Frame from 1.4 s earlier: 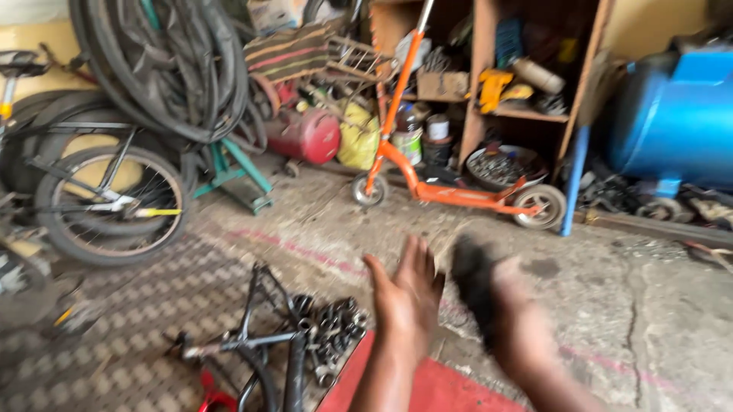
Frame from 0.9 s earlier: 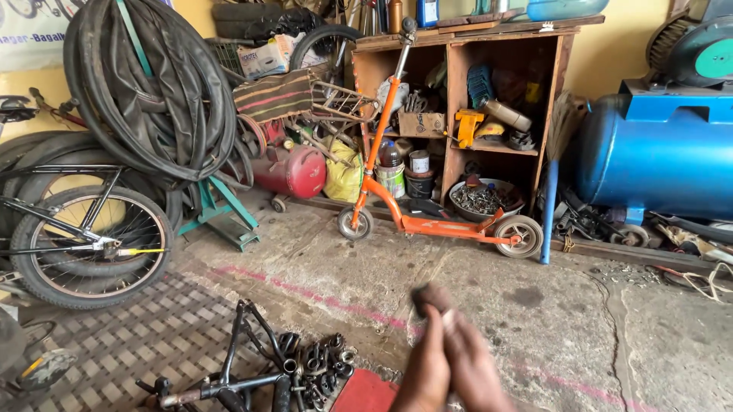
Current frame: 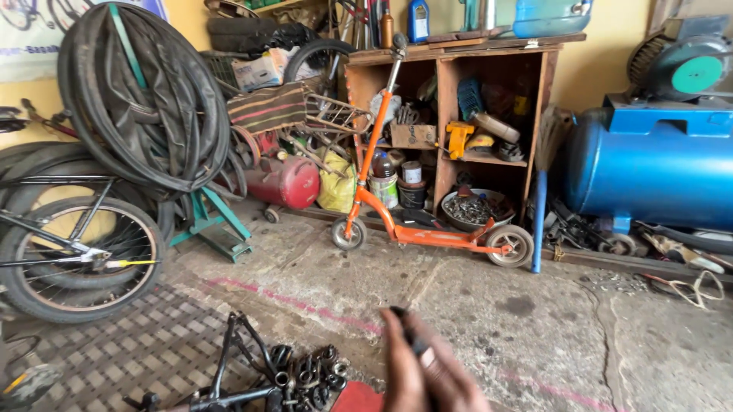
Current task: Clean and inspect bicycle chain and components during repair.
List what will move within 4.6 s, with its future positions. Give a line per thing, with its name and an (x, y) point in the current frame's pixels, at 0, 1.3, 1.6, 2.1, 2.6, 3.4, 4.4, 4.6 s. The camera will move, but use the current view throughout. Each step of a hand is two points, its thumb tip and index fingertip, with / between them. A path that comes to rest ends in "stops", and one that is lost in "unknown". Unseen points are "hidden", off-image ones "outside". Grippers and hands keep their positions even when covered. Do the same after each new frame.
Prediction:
dark grey cleaning rag: (409, 328) (397, 320) (448, 319) (467, 334) (422, 339) (421, 349) (485, 334) (515, 391)
left hand: (395, 310)/(435, 312) (378, 294)/(412, 300) (432, 314)/(443, 306) (466, 343)/(471, 333) (412, 308)/(427, 331) (386, 305)/(424, 306) (478, 343)/(476, 307) (544, 410)/(550, 373)
right hand: (425, 349)/(413, 319) (459, 317)/(419, 326) (446, 326)/(440, 330) (450, 342)/(453, 302) (443, 337)/(492, 256) (487, 312)/(474, 252) (498, 293)/(470, 282) (501, 293)/(489, 293)

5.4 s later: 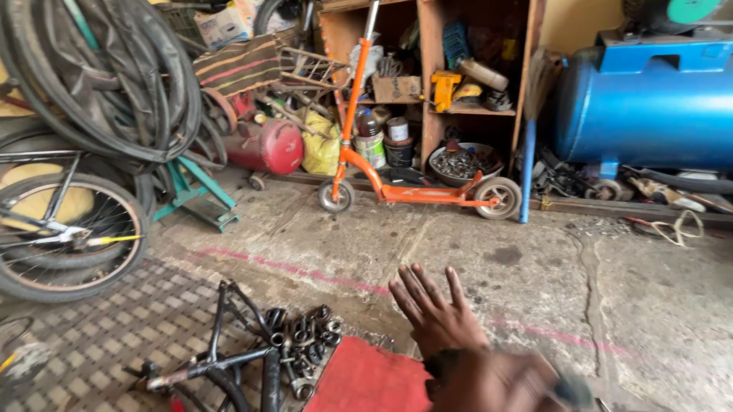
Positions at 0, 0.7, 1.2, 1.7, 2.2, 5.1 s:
dark grey cleaning rag: (493, 375) (462, 260) (367, 360) (429, 260) (364, 328) hidden
left hand: (481, 345)/(482, 333) (406, 286)/(450, 272) (432, 327)/(419, 295) (324, 267)/(385, 241) (286, 277)/(319, 249) unknown
right hand: (414, 320)/(396, 280) (465, 243)/(451, 235) (357, 371)/(355, 361) (448, 262)/(422, 235) (397, 369)/(366, 341) outside

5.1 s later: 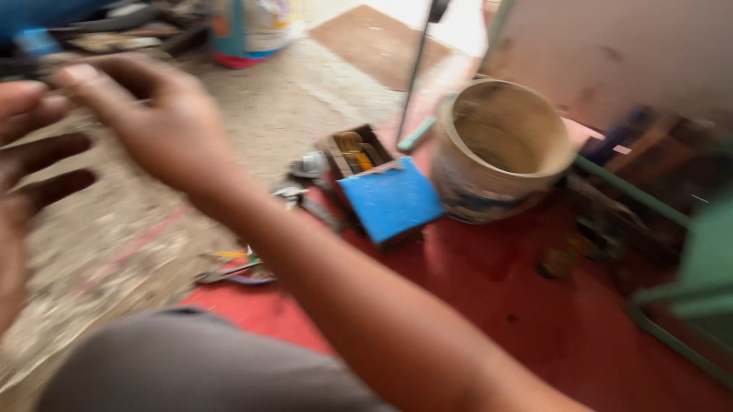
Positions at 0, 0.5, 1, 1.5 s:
right hand: (68, 75)/(73, 81) outside outside unknown

